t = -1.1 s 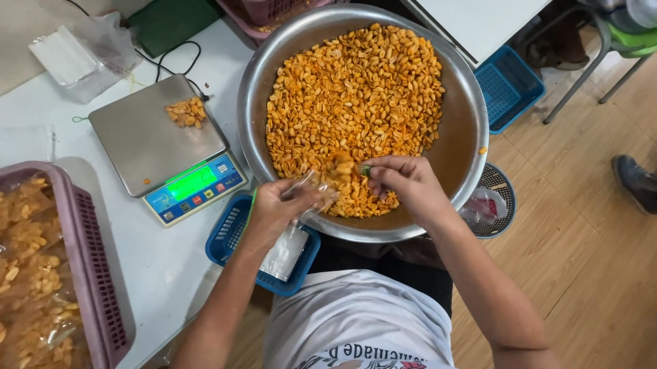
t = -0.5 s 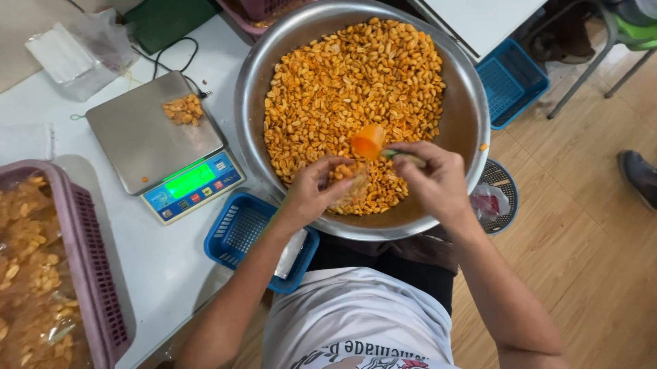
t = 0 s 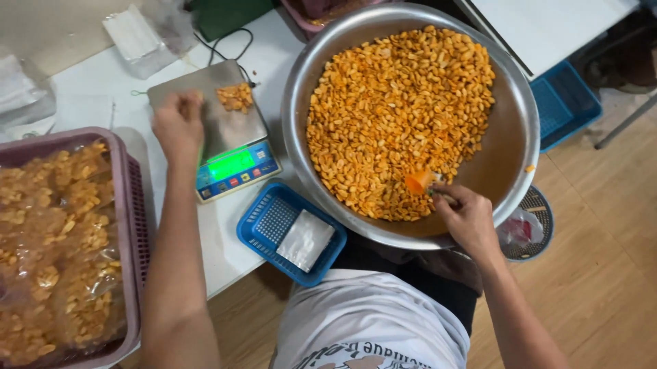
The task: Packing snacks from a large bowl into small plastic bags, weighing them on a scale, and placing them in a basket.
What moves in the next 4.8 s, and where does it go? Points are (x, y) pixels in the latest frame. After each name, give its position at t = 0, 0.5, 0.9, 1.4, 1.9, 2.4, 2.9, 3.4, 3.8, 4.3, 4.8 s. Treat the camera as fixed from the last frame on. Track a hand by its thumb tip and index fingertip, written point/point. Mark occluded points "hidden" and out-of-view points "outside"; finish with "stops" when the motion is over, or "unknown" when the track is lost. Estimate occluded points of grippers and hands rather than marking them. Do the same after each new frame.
orange scoop with green handle: (420, 182) (415, 183) (419, 183) (416, 178) (414, 177) (471, 133) (388, 204) (391, 170) (394, 159) (426, 154) (411, 186)
small clear snack bag: (234, 97) (252, 123) (388, 193) (403, 213) hidden hidden hidden hidden hidden hidden hidden
small clear snack bag: hidden hidden hidden hidden hidden (308, 238) (293, 220) (345, 183) (372, 188) (344, 160) (229, 95)
left hand: (197, 94)/(197, 96) (228, 105)/(230, 104) (387, 190)/(396, 174) (394, 188)/(401, 195) (38, 309)/(13, 299) (297, 226)/(289, 230) (288, 212)/(291, 226) (351, 188)/(350, 187) (379, 190)/(379, 168) (348, 153)/(345, 145) (192, 125)/(188, 121)
right hand: (433, 200)/(429, 188) (427, 197)/(424, 187) (427, 198)/(425, 188) (428, 199)/(425, 188) (425, 191)/(423, 180) (474, 153)/(468, 167) (397, 203)/(393, 205) (422, 173)/(412, 171) (410, 183)/(406, 171) (448, 172)/(443, 160) (424, 202)/(420, 192)

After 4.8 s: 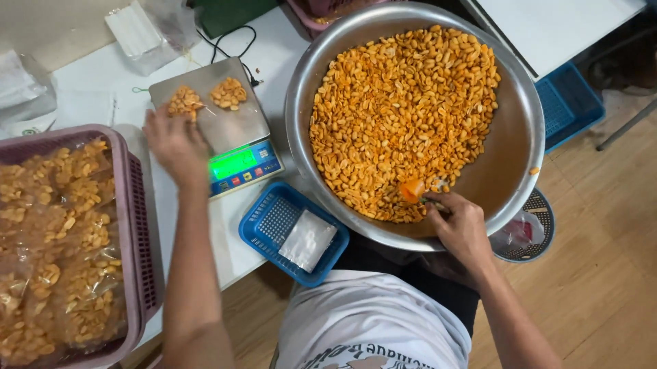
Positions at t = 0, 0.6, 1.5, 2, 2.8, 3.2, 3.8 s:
orange scoop with green handle: (414, 191) (414, 190) (414, 191) (396, 197) (398, 193) (400, 194) (472, 138)
small clear snack bag: (185, 103) (375, 183) (210, 87) (182, 102) stops
small clear snack bag: (228, 93) (228, 93) (228, 93) (231, 100) (403, 238) (61, 328) hidden
left hand: (193, 125)/(189, 121) (371, 177)/(373, 155) (209, 90)/(209, 92) (219, 98)/(218, 95) (392, 199)/(404, 206) (94, 309)/(35, 297) (298, 227)/(288, 229)
right hand: (426, 207)/(423, 197) (425, 207)/(424, 196) (425, 208)/(422, 198) (405, 213)/(404, 202) (419, 214)/(416, 205) (413, 208)/(410, 198) (471, 163)/(471, 166)

